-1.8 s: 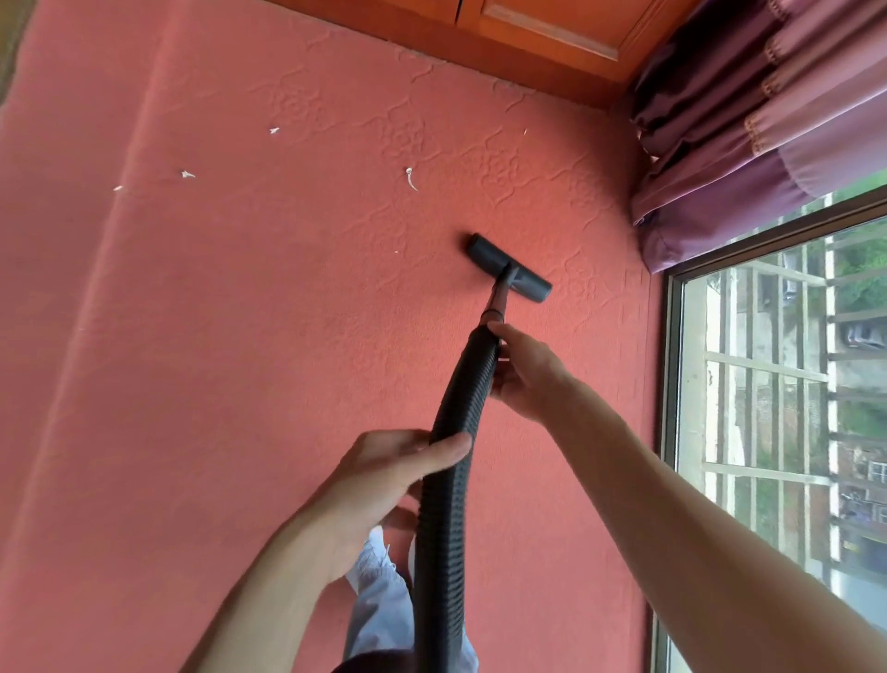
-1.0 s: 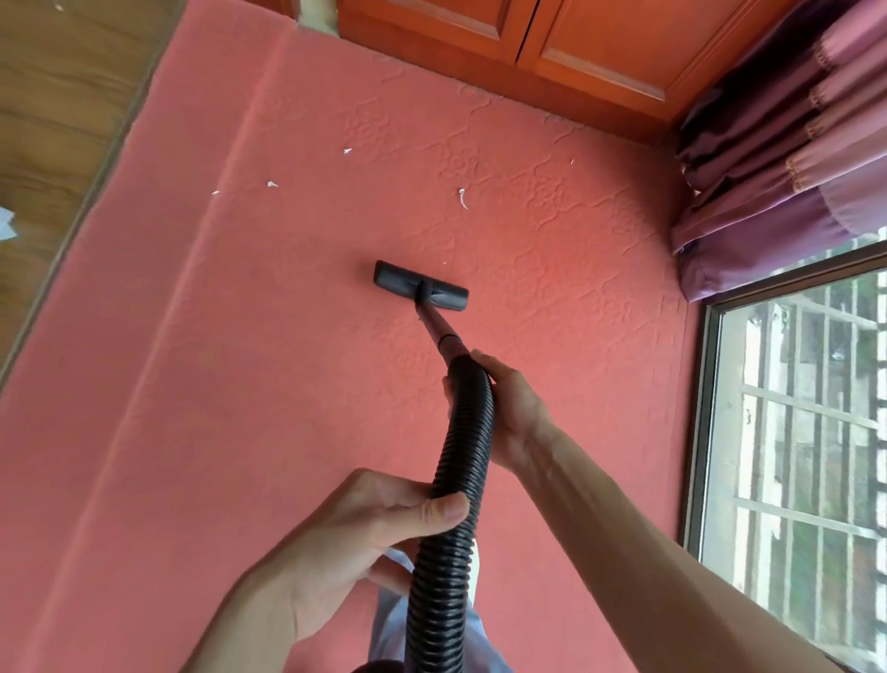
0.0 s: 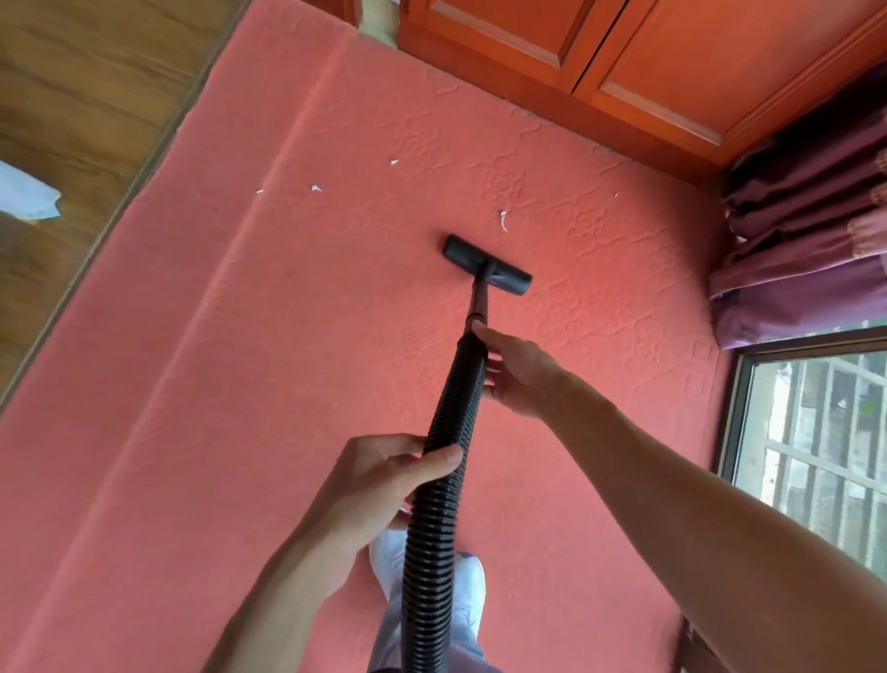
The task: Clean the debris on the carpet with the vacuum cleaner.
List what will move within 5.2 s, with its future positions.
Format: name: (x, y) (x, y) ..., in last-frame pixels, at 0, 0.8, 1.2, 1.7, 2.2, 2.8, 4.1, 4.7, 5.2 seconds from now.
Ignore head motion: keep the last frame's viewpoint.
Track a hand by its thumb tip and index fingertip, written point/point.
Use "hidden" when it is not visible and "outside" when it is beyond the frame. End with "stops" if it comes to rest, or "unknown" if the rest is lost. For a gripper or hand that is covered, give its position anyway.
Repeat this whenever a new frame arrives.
black vacuum hose with wand and floor nozzle: (473, 347) (524, 260) (552, 185) (466, 165) (299, 232) (276, 189) (250, 144) (214, 153) (190, 179)
left hand: (463, 452)/(462, 466) (535, 330)/(527, 324) (586, 237)/(582, 249) (542, 168)/(535, 231) (313, 280)/(348, 316) (256, 220)/(295, 259) (261, 184)/(295, 208) (225, 183)/(268, 214) (206, 207)/(241, 227)
right hand: (468, 331)/(465, 348) (509, 263)/(512, 277) (525, 187)/(529, 201) (420, 181)/(426, 196) (310, 231)/(323, 272) (293, 196)/(319, 223) (261, 154)/(286, 183) (223, 160)/(248, 188) (195, 184)/(225, 201)

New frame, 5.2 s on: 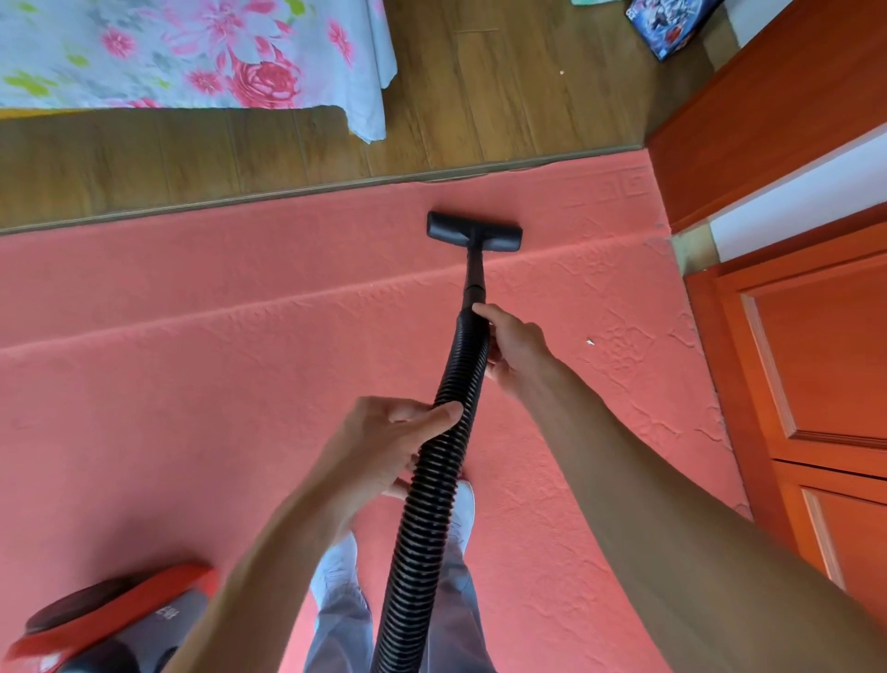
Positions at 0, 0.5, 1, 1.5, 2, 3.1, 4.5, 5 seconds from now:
black vacuum hose with wand and floor nozzle: (471, 326) (488, 354) (493, 374) (578, 415) (600, 413) (489, 325) (276, 458) (306, 443)
left hand: (462, 404)/(464, 428) (470, 447)/(466, 468) (477, 477)/(470, 496) (560, 523)/(533, 527) (581, 460)/(564, 481) (461, 414)/(454, 441) (175, 620)/(198, 630) (257, 554)/(272, 599)
right hand: (468, 308)/(470, 324) (488, 329)/(481, 346) (492, 360)/(482, 374) (577, 398)/(558, 410) (602, 394)/(587, 405) (484, 312)/(471, 321) (309, 424)/(306, 432) (328, 416)/(326, 424)

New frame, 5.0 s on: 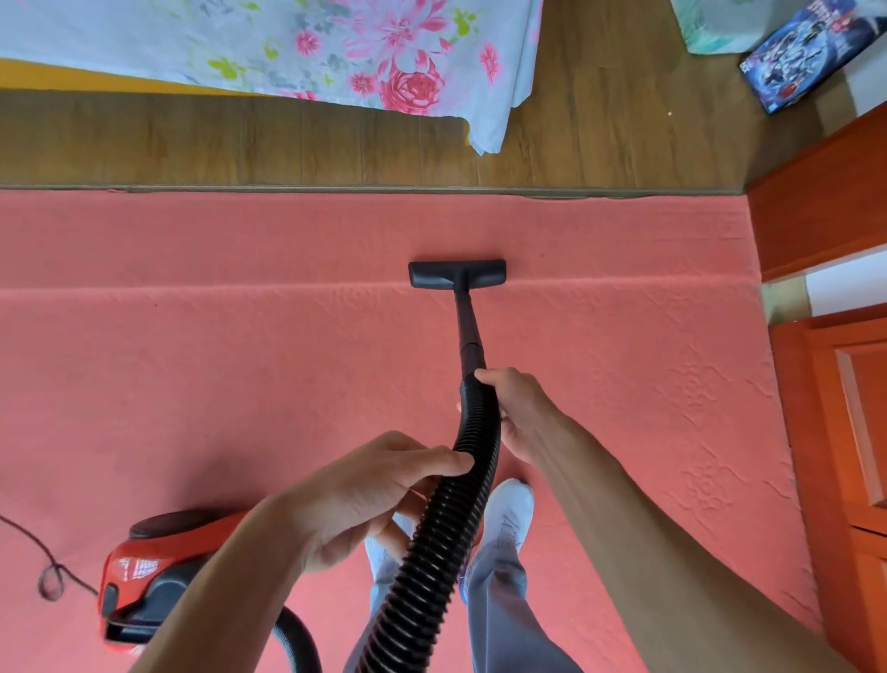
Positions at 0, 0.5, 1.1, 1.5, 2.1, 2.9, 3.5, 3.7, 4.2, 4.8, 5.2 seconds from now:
black vacuum hose with wand and floor nozzle: (478, 393) (485, 413) outside outside outside outside outside outside outside outside outside
left hand: (475, 464)/(485, 504) (472, 491)/(481, 531) outside outside unknown
right hand: (476, 379)/(464, 389) (481, 398)/(469, 408) (817, 547)/(781, 530) outside outside outside outside outside outside outside outside

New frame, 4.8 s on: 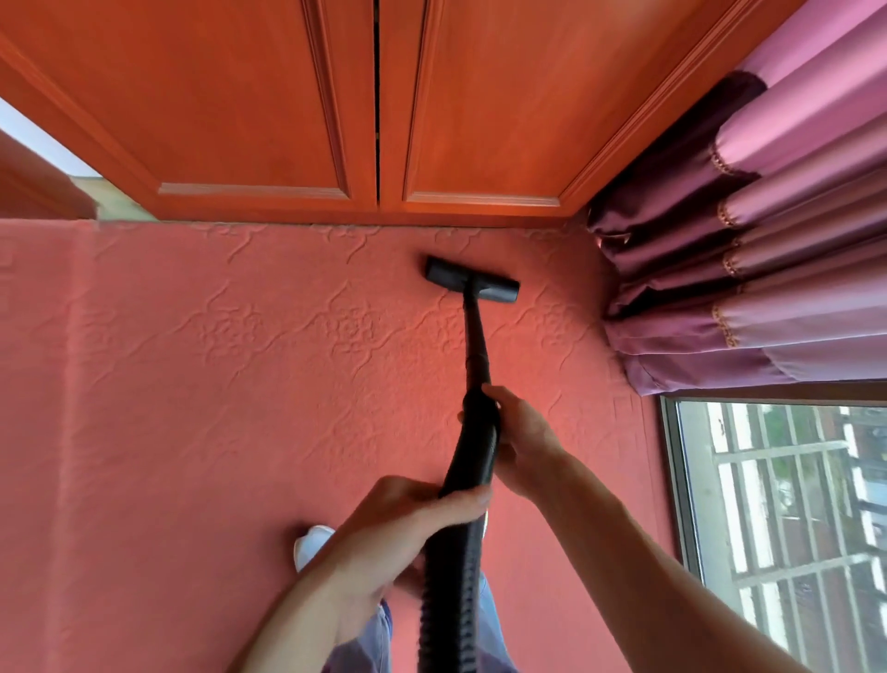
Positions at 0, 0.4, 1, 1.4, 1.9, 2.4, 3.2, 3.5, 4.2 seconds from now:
black vacuum hose with wand and floor nozzle: (480, 409) (457, 411) (431, 561) outside hidden hidden hidden hidden hidden
left hand: (496, 512)/(485, 541) (459, 484)/(446, 530) outside unknown
right hand: (476, 392)/(462, 404) (458, 387)/(448, 398) (441, 501)/(436, 515) outside unknown

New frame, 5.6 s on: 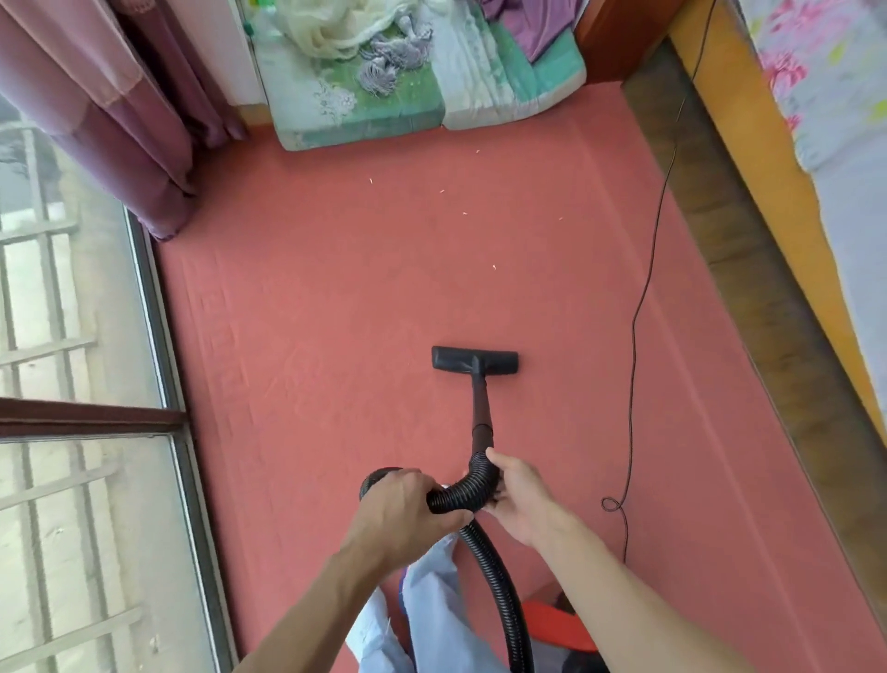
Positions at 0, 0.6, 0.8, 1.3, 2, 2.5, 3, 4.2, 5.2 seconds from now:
black vacuum hose with wand and floor nozzle: (482, 472) (525, 354) (528, 337) (522, 284) (515, 241) (536, 254) (700, 258) outside outside
red and grey vacuum cleaner canister: (568, 641) (586, 516) (583, 483) (524, 580) stops
left hand: (469, 510)/(421, 517) (517, 370)/(489, 375) (518, 345)/(488, 352) (516, 293)/(481, 301) (501, 251)/(469, 250) (519, 261)/(491, 249) (693, 229)/(645, 237) outside outside
right hand: (482, 452)/(469, 466) (524, 345)/(512, 356) (527, 334)/(517, 341) (523, 282)/(510, 293) (516, 247)/(503, 257) (534, 260)/(518, 268) (685, 262)/(649, 277) outside (517, 655)/(534, 621)

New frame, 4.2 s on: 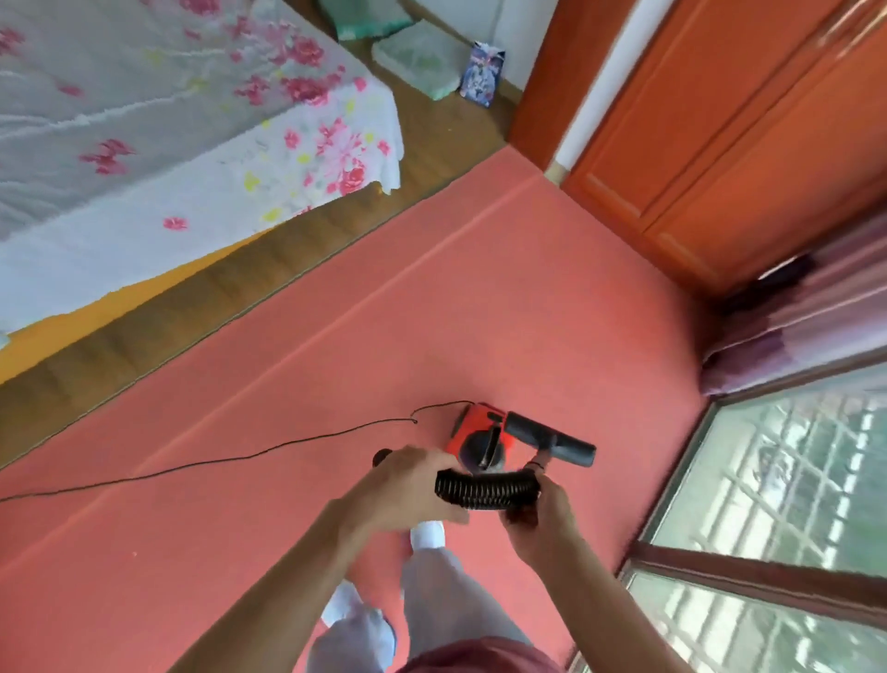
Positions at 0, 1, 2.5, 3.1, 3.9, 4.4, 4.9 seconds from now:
black vacuum hose with wand and floor nozzle: (521, 487) outside outside outside outside outside outside
red and grey vacuum cleaner canister: (481, 438) (481, 438) hidden outside outside stops
left hand: (466, 517)/(452, 501) (534, 650)/(538, 628) outside outside outside outside outside
right hand: (526, 475)/(523, 472) outside outside outside outside outside outside

